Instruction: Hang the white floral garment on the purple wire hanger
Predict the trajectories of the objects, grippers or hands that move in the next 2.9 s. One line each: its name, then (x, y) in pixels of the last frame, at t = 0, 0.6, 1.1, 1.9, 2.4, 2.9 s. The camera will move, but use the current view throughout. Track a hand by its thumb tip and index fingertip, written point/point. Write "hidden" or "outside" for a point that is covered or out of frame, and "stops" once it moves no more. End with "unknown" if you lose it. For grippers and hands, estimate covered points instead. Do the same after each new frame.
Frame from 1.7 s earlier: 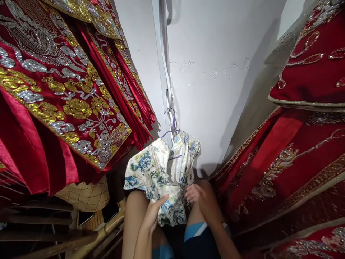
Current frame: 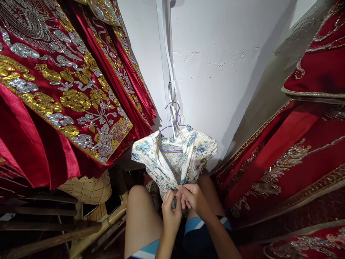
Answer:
left hand: (179, 196)/(180, 203) (180, 195)/(181, 201) (185, 194)/(186, 200) (174, 246)/(183, 224) unknown
right hand: (177, 185)/(176, 197) (177, 164)/(174, 175) (179, 136)/(179, 145) (178, 138)/(173, 148) (179, 142)/(174, 151) (182, 146)/(184, 161)

